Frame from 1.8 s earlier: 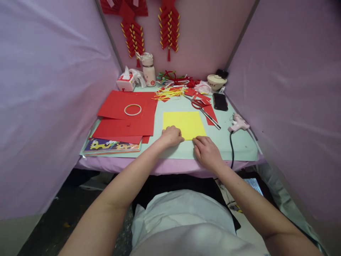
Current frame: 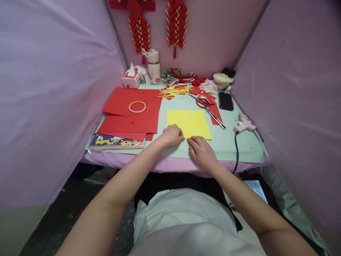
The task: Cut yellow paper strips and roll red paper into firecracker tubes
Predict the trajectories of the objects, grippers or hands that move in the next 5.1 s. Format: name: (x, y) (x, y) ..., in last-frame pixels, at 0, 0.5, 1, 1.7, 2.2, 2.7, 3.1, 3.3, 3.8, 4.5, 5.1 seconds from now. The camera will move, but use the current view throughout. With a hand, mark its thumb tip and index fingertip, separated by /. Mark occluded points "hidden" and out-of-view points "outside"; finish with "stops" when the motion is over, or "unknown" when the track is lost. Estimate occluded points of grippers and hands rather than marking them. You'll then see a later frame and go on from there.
left hand: (182, 137)/(180, 141) (179, 138)/(177, 140) (178, 140)/(175, 139) (173, 138)/(171, 141) (172, 139)/(170, 141) (171, 138)/(168, 140) (170, 138)/(167, 140) (169, 138)/(167, 140) (168, 138)/(165, 140) (165, 138)/(168, 138) (165, 139)/(168, 138)
right hand: (191, 146)/(186, 140) (190, 146)/(186, 140) (186, 148)/(181, 140) (185, 147)/(181, 141) (180, 148)/(173, 141) (180, 148)/(173, 142) (179, 147)/(174, 141) (176, 148)/(170, 142) stops

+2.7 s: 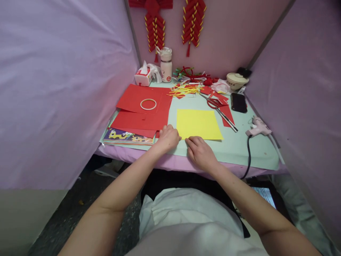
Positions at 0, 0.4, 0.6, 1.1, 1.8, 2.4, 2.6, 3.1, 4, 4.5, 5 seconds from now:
left hand: (180, 137)/(177, 138) (179, 137)/(176, 138) (179, 137)/(176, 138) (177, 137)/(174, 138) (175, 136)/(177, 136) (174, 137)/(177, 136) (174, 137)/(177, 136) (174, 137)/(177, 136) (170, 136)/(177, 132) (188, 148)/(190, 140) (178, 147)/(179, 145)
right hand: (189, 147)/(183, 141) (189, 146)/(183, 140) (185, 147)/(180, 140) (185, 147)/(180, 141) (183, 147)/(178, 140) (183, 147)/(178, 141) (182, 147)/(177, 139) (181, 148)/(177, 140) (193, 146)/(186, 137) stops

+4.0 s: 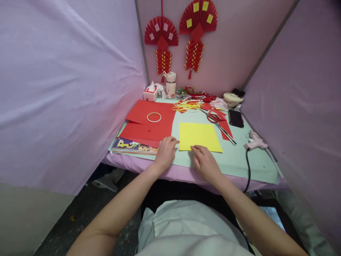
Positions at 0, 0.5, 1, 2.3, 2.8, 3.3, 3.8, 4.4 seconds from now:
left hand: (174, 146)/(180, 143) (190, 158)/(193, 151) (182, 157)/(182, 155) (190, 155)/(193, 152) (182, 154)/(185, 153) (172, 153)/(176, 152) (203, 162)/(204, 151) (204, 159)/(205, 152)
right hand: (195, 156)/(189, 147) (198, 158)/(191, 151) (197, 157)/(192, 153) (200, 153)/(194, 152) (205, 154)/(197, 153) (213, 154)/(205, 154) (222, 149)/(213, 147) (213, 154)/(205, 152)

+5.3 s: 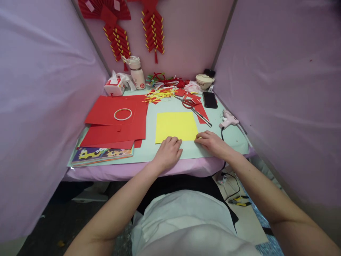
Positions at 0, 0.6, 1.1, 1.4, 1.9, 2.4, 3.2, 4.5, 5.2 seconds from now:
left hand: (181, 149)/(182, 142) (182, 149)/(182, 141) (187, 145)/(188, 144) (185, 145)/(185, 145) (183, 145)/(185, 144) (184, 144)/(184, 144) (163, 149)/(166, 148) (179, 144)/(180, 144) (164, 149)/(165, 148)
right hand: (202, 142)/(194, 143) (213, 139)/(203, 140) (197, 142)/(189, 143) (199, 142)/(193, 144) (210, 141)/(202, 142) (198, 143)/(190, 143) (199, 143)/(191, 142) (190, 142)/(182, 143) (201, 141)/(193, 143)

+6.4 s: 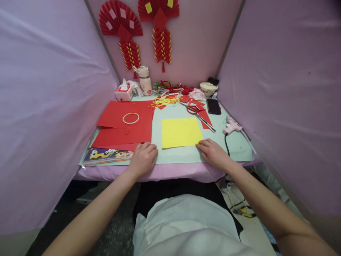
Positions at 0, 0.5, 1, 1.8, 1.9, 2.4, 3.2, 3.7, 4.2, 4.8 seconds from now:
silver and black craft knife: (206, 123) (203, 121) (210, 142) (210, 150) (210, 150) (210, 152) (205, 151) (205, 151) (204, 151) (202, 152)
left hand: (157, 152)/(160, 152) (190, 163)/(187, 146) (197, 163)/(199, 144) unknown
right hand: (202, 152)/(194, 148) (204, 122)/(206, 123) (219, 147)/(215, 145) (218, 156)/(212, 150) (220, 157)/(213, 151) (222, 159)/(211, 152) (216, 157)/(208, 152) (213, 157)/(205, 153) (210, 154)/(204, 151) (210, 155)/(203, 153)

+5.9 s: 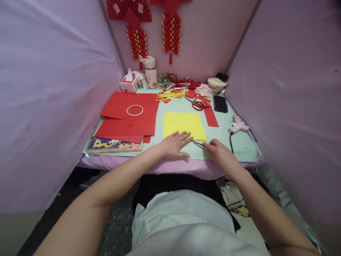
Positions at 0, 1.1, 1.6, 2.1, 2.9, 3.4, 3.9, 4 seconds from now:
silver and black craft knife: (201, 146) (197, 143) (191, 138) (195, 138) (197, 142) (199, 143) (197, 144) (195, 143)
right hand: (208, 148)/(202, 145) (200, 145)/(195, 143) (196, 143)/(190, 139) (204, 128)/(196, 123) (206, 146)/(203, 143) (208, 149)/(200, 143) (206, 151)/(197, 144) (206, 150)/(196, 144)

